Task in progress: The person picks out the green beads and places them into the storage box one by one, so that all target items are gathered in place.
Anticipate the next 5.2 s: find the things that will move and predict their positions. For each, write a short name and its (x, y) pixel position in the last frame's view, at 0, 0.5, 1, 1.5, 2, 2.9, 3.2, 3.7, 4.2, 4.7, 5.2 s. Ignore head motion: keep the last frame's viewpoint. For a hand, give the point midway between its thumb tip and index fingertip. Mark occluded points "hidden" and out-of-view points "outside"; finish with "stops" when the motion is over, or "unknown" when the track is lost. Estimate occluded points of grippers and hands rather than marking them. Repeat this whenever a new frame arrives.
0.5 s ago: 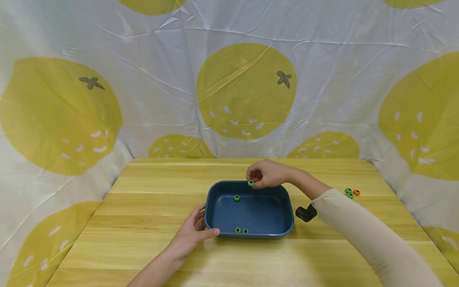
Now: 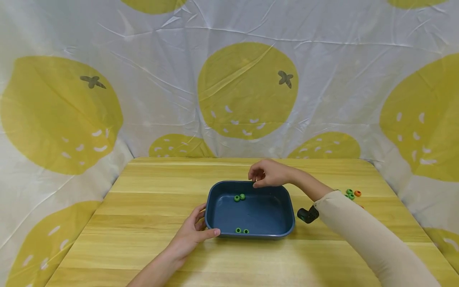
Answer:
green bead: (331, 202) (331, 202) (331, 202) (331, 202) (331, 202) (331, 202) (332, 201) (333, 198) (321, 193) (309, 190) (297, 183)
right hand: (247, 184) (258, 184) (270, 185) (286, 186) (305, 189) (325, 205) (326, 206) (326, 201) (316, 196) (305, 193) (292, 187)

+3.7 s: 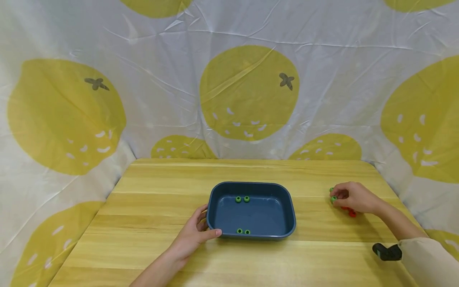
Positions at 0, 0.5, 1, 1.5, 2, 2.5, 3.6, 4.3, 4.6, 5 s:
green bead: (334, 199) (322, 194) (310, 191) (298, 184) (281, 182) (261, 180) (222, 198) stops
right hand: (327, 202) (317, 197) (306, 194) (293, 188) (276, 185) (255, 184) (229, 187) (245, 185) (253, 184) (263, 181)

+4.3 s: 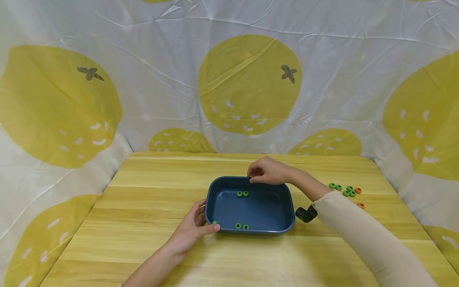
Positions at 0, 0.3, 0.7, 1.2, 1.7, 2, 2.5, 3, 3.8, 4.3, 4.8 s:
green bead: (352, 194) (352, 194) (352, 194) (352, 194) (352, 194) (352, 194) (352, 194) (352, 194) (351, 189) (339, 184) (326, 181)
right hand: (244, 181) (252, 179) (262, 177) (279, 178) (297, 179) (311, 180) (334, 184) (349, 193) (345, 191) (334, 187) (322, 185)

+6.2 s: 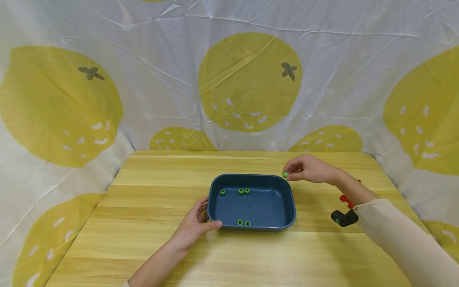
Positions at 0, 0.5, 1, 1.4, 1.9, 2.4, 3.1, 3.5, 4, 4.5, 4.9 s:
green bead: (285, 175) (269, 175) (247, 180) (235, 196) stops
right hand: (282, 178) (265, 178) (243, 183) (233, 179) (243, 178) (258, 177) (280, 178) (297, 176) (317, 175) (341, 178) (351, 185)

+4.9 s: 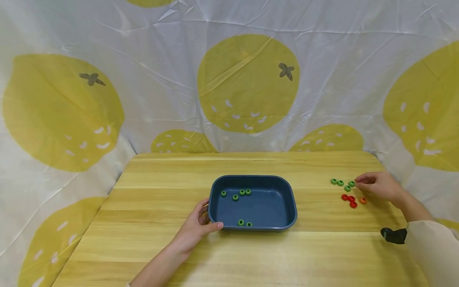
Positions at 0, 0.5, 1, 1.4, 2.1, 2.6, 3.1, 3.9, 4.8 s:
green bead: (351, 183) (351, 183) (352, 181) (344, 173) (328, 169) (314, 169) (293, 169) (262, 170) (216, 200)
right hand: (352, 183) (348, 185) (349, 182) (342, 176) (325, 173) (311, 173) (292, 173) (260, 173) (234, 177)

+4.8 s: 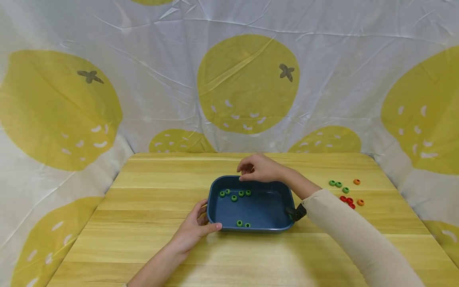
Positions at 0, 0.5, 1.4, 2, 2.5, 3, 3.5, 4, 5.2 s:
green bead: (346, 190) (346, 190) (346, 190) (346, 190) (346, 190) (346, 190) (346, 190) (346, 189) (317, 177)
right hand: (234, 177) (247, 177) (276, 175) (302, 174) (320, 175) (339, 182) (342, 192) (341, 192) (313, 181)

